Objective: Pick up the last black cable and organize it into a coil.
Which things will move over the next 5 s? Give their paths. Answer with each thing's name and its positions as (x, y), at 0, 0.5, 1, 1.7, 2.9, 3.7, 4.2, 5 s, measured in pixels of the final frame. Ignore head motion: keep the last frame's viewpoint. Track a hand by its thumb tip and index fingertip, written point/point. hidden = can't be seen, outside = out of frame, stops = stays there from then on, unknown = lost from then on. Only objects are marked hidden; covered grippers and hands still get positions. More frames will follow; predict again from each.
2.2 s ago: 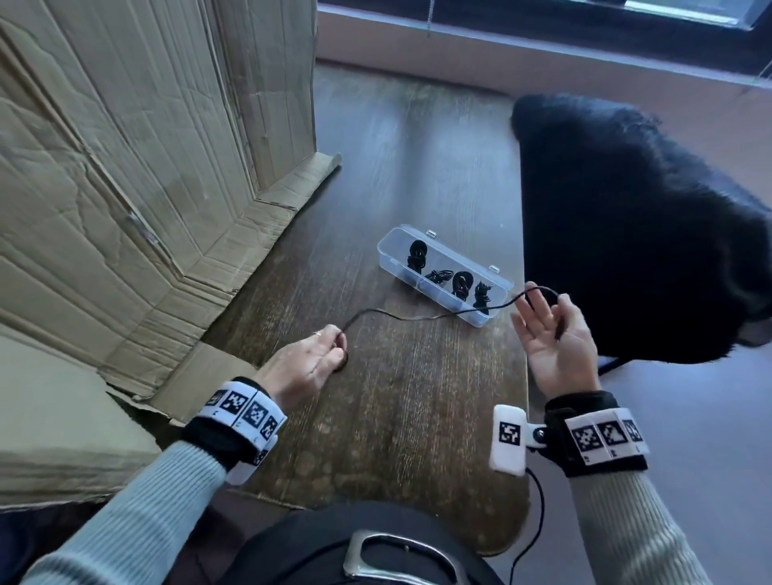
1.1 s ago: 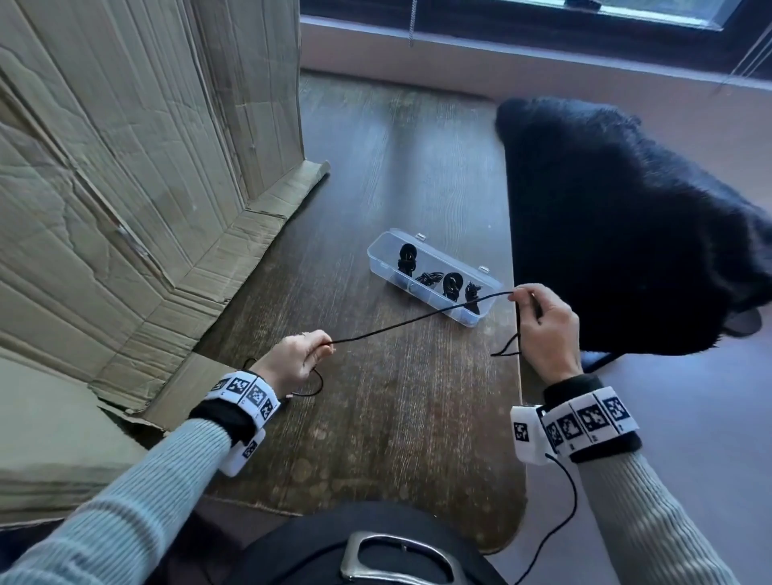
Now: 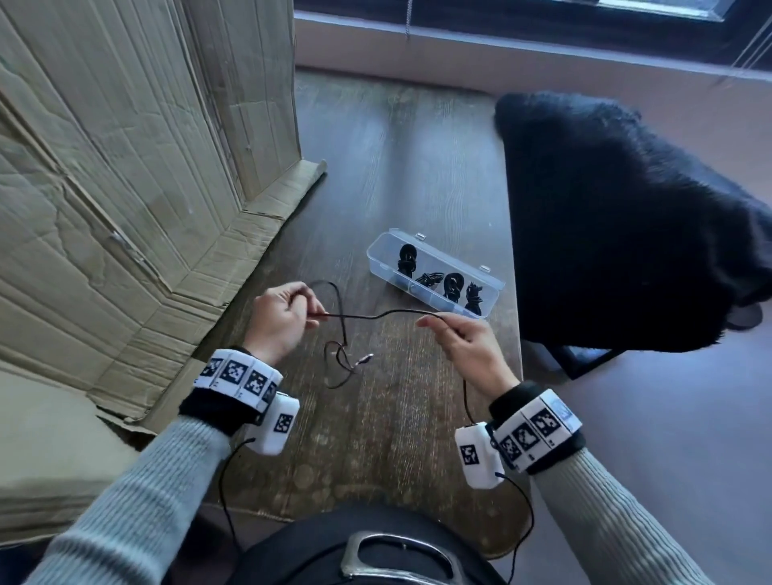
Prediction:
black cable: (362, 317) (371, 298) (393, 300) (373, 350) (395, 283) (403, 319) (372, 300) (387, 329)
left hand: (295, 296)/(314, 309) (306, 307)/(283, 291) (369, 304)/(362, 325) (339, 366)/(344, 365) (378, 284)/(401, 275) (419, 335)/(415, 341) (351, 272)/(367, 288) (406, 343)/(391, 353)
right hand: (432, 317)/(420, 321) (500, 320)/(492, 328) (399, 307)/(407, 285) (487, 266)/(464, 273) (395, 309)/(390, 331) (414, 302)/(414, 309) (394, 338)/(391, 332) (419, 298)/(420, 294)

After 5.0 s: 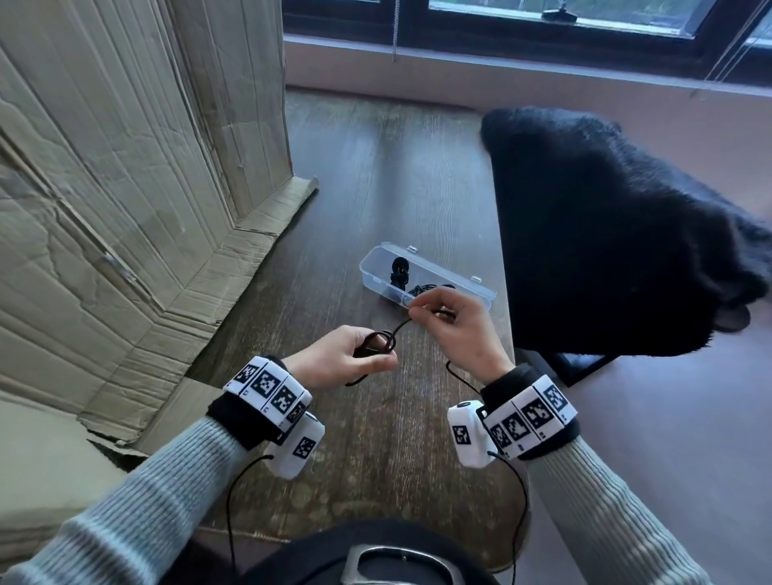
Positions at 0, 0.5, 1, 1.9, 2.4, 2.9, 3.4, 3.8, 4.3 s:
black cable: (380, 343) (369, 316) (361, 320) (369, 324) (359, 319) (367, 309) (364, 309) (312, 283) (379, 347)
left hand: (399, 356)/(385, 366) (366, 299)/(381, 309) (366, 305)/(360, 286) (393, 332)/(392, 338) (369, 300)/(387, 323) (384, 304)/(393, 315) (381, 293)/(390, 313) (311, 263)/(327, 281) (400, 369)/(385, 370)
right hand: (411, 311)/(412, 307) (401, 328)/(404, 335) (382, 374)/(385, 387) (427, 307)/(430, 314) (393, 352)/(382, 336) (371, 357)/(361, 365) (375, 332)/(366, 353) (396, 354)/(395, 382) (397, 324)/(407, 320)

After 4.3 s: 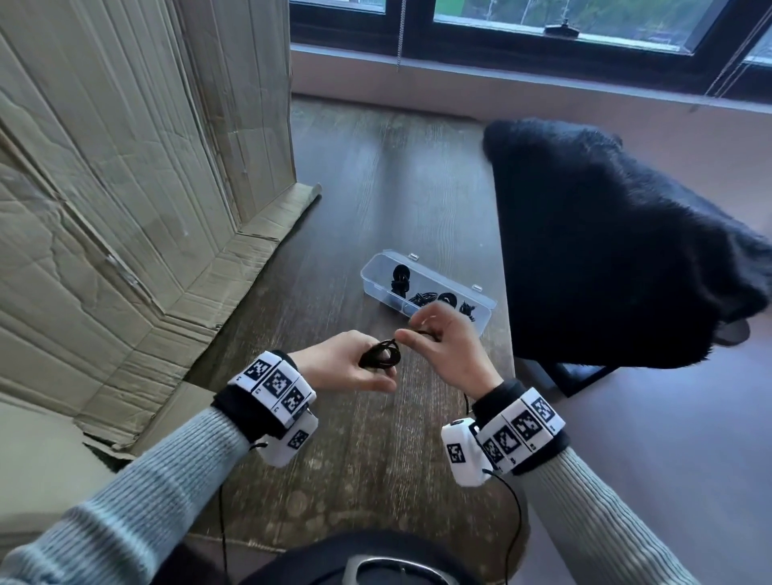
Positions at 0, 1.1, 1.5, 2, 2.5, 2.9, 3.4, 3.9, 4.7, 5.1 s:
black cable: (380, 355) (356, 325) (361, 331) (344, 326) (374, 347) (355, 335) (373, 348) (385, 332) (397, 325) (383, 368)
left hand: (400, 378)/(386, 378) (378, 313)/(373, 336) (389, 332)/(381, 354) (339, 287)/(351, 305) (402, 344)/(389, 363) (371, 310)/(377, 328) (397, 360)/(388, 305) (381, 346)/(368, 329) (380, 325)/(376, 326) (365, 347)/(369, 344)
right hand: (398, 332)/(408, 329) (394, 361)/(394, 373) (412, 319)/(421, 326) (369, 382)/(360, 386) (397, 336)/(394, 336) (410, 324)/(401, 329) (384, 336)/(379, 335) (400, 315)/(396, 315) (413, 317)/(403, 320) (370, 352)/(383, 361)

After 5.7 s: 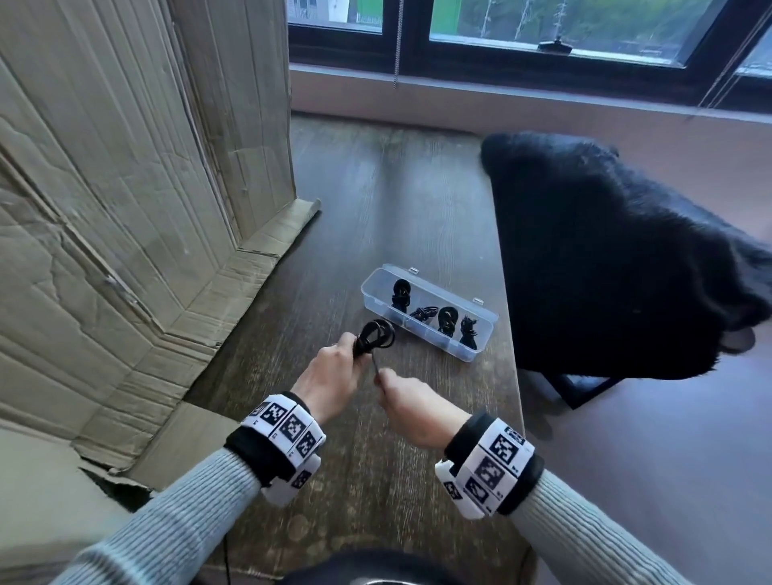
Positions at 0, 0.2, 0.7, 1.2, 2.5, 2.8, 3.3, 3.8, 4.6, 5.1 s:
black cable: (373, 338) (382, 396) (375, 346) (383, 396) (383, 360) (383, 347) (386, 341) (382, 338) (393, 368) (389, 372)
left hand: (363, 351)/(355, 352) (359, 381)/(369, 379) (353, 358)/(352, 354) (368, 396)/(364, 395) (357, 367)/(362, 368) (361, 361)/(365, 359) (351, 354)/(359, 353) (355, 351)/(368, 316) (381, 384)/(386, 359) (394, 381)/(384, 370)
right hand: (391, 400)/(376, 391) (376, 371)/(373, 374) (385, 369)/(380, 377) (380, 402)/(390, 386) (384, 359)/(396, 344) (383, 354)/(385, 347) (390, 345)/(388, 344) (391, 353)/(386, 356) (395, 366)/(397, 348) (402, 369)/(394, 358)

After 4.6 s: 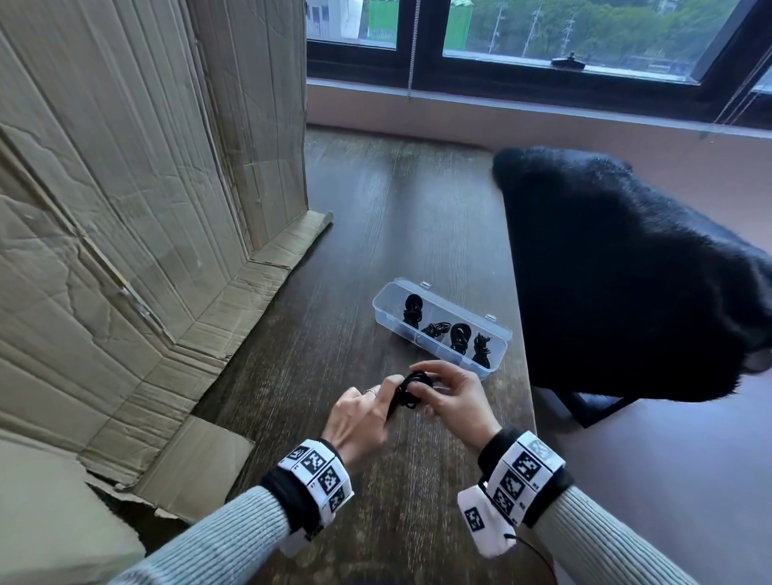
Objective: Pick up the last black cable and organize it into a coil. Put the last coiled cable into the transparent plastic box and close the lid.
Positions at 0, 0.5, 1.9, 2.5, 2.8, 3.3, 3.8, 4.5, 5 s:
black cable: (409, 390) (404, 393) (401, 306) (396, 310) (387, 324) (387, 324) (387, 324) (387, 324) hidden
transparent plastic box with hinged lid: (442, 327) (442, 327) (442, 327) (442, 327) (436, 334) (436, 335) (433, 334) (432, 339) (425, 365)
left hand: (394, 405)/(400, 378) (409, 403)/(398, 390) (396, 308)/(396, 306) (381, 340)/(390, 307) (368, 345)/(382, 333) (379, 335)/(386, 324) (360, 356)/(357, 335) (357, 367)/(361, 350) (381, 377)/(385, 349)
right hand: (410, 387)/(412, 368) (417, 390)/(409, 378) (474, 461)/(478, 415) (476, 433)/(480, 412) (488, 382)/(487, 366) (487, 369)/(486, 369) (500, 305)/(507, 323) (451, 372)/(455, 346) (467, 392)/(454, 368)

